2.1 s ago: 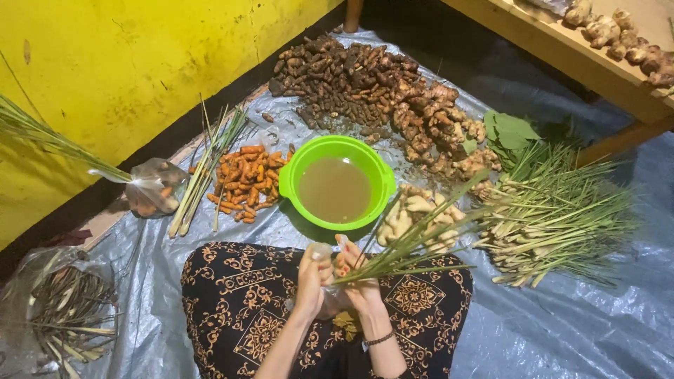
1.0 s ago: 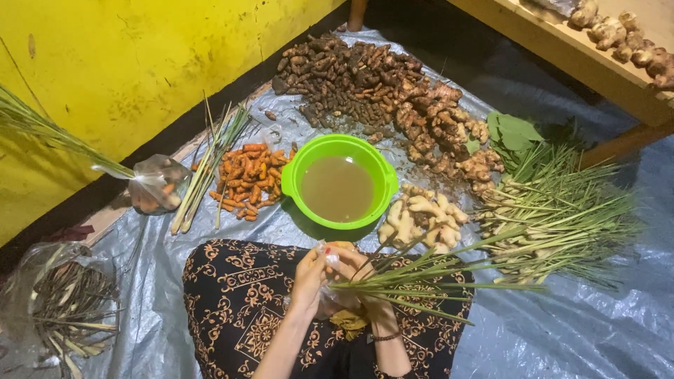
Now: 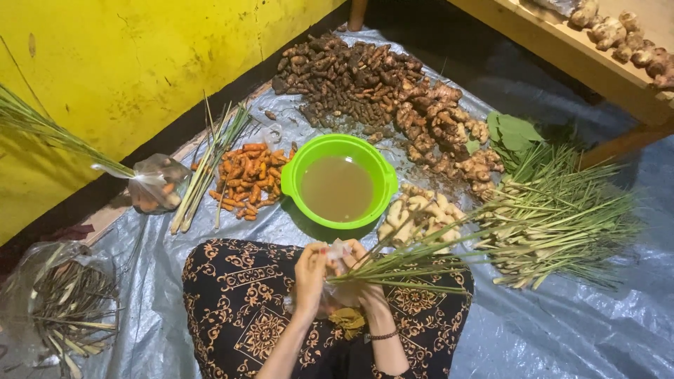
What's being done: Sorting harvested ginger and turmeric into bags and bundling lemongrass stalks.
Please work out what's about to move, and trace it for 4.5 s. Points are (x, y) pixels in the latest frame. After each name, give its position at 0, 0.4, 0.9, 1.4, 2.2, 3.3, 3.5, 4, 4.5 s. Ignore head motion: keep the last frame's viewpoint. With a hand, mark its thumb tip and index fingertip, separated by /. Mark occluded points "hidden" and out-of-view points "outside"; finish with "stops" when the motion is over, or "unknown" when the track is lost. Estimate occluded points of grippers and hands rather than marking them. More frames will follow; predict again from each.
clear bag of roots with lemongrass: (335, 288) (335, 291) (332, 289) (325, 290) (335, 285) (318, 308) (315, 305) (224, 252) (126, 209)
left hand: (327, 255)/(332, 248) (334, 270)/(344, 257) (326, 256)/(328, 256) (326, 254)/(329, 252) (344, 298)/(350, 303) (322, 307)/(314, 283) (313, 286)/(313, 282) (215, 259)/(210, 268) (120, 200)/(113, 213)
right hand: (343, 253)/(338, 246) (344, 253)/(347, 248) (339, 260)/(340, 250) (332, 267)/(326, 254) (376, 248)/(374, 246) (311, 259)/(303, 268) (308, 279)/(307, 285) (355, 247)/(345, 239) (347, 261)/(340, 256)

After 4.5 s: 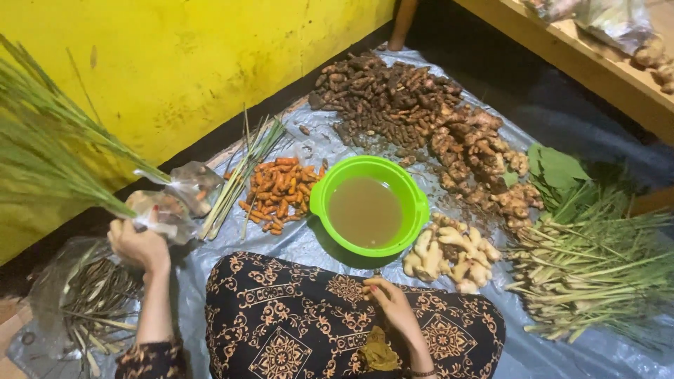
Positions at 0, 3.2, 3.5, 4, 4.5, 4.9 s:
clear bag of roots with lemongrass: (158, 216) (307, 131) stops
left hand: (153, 206)/(146, 219) (322, 156)/(307, 144) (307, 232)/(306, 221) (291, 253)/(287, 253) (292, 256)/(288, 261) (291, 252)/(288, 255)
right hand: (371, 288)/(363, 281) (472, 284)/(456, 271) (480, 275)/(468, 259) (486, 279)/(484, 272) (486, 293)/(491, 298) (484, 301)/(487, 303)

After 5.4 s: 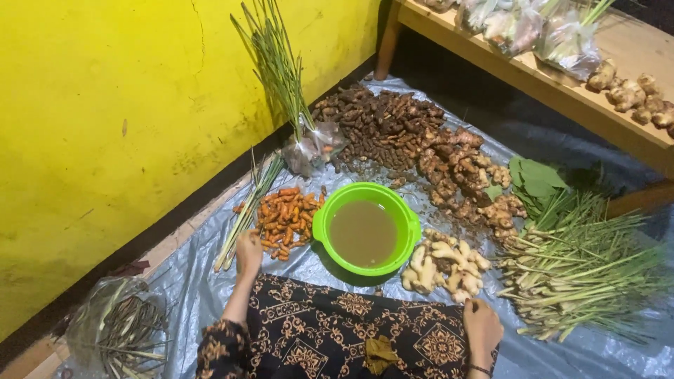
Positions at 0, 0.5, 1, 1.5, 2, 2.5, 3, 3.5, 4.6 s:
small bunch of loose lemongrass stalks: (245, 214) (251, 210) (230, 212) (237, 210) (239, 210) (239, 210) (238, 213) (238, 218) (252, 210)
left hand: (255, 236)/(259, 231) (243, 236)/(238, 224) (221, 241)/(208, 227) (251, 212)/(232, 212) (254, 210)/(254, 209) (253, 206)/(253, 198) (292, 197)/(289, 204) (253, 190)/(260, 186) (309, 236)/(311, 227)

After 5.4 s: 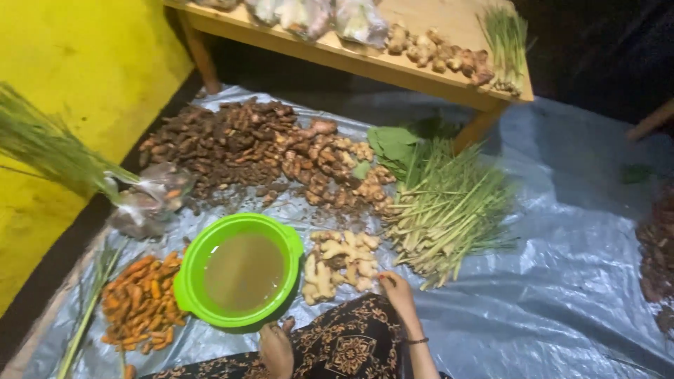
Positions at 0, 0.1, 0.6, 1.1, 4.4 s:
left hand: (278, 327)/(275, 326) (295, 320)/(276, 326) (319, 320)/(308, 317) (333, 294)/(330, 287) unknown
right hand: (383, 279)/(377, 276) (384, 281)/(379, 279) (376, 286)/(373, 288) (376, 286)/(373, 287) (383, 158)/(389, 153)

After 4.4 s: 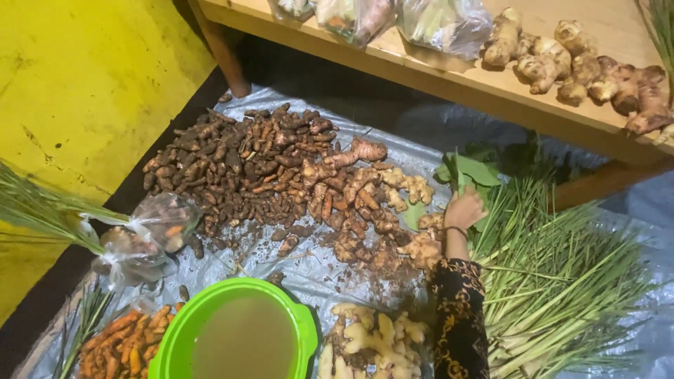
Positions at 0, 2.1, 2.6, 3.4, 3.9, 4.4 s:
bunch of broad green leaves: (469, 174) (474, 178) (518, 176) outside outside outside
right hand: (457, 192)/(467, 186) (474, 190)/(487, 186) (509, 180)/(528, 179) outside outside outside

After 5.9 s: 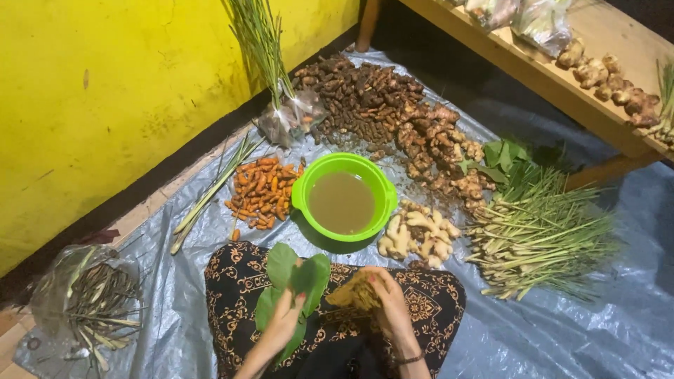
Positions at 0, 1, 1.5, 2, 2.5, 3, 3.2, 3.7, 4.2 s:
bunch of broad green leaves: (292, 292) (293, 289) (294, 286) (297, 286) (298, 288) (301, 288) (303, 285) (306, 288) (296, 286)
mustard-yellow cloth rag: (354, 294) (340, 274) (329, 273) (339, 278) (349, 272) (364, 263) (377, 269) (364, 297) (336, 302)
left hand: (304, 297)/(302, 269) (326, 308)/(330, 292) (312, 277)/(330, 270) (316, 280)/(326, 277) (322, 286)/(332, 276) (323, 289)/(331, 281) (320, 281)/(327, 269) (326, 284)/(336, 271) (308, 265)/(327, 262)
right hand: (369, 278)/(361, 270) (327, 283)/(320, 278) (327, 277)/(322, 267) (329, 288)/(323, 283) (342, 272)/(336, 267) (350, 266)/(346, 261) (367, 265)/(365, 258) (352, 283)/(350, 278) (317, 325)/(317, 298)

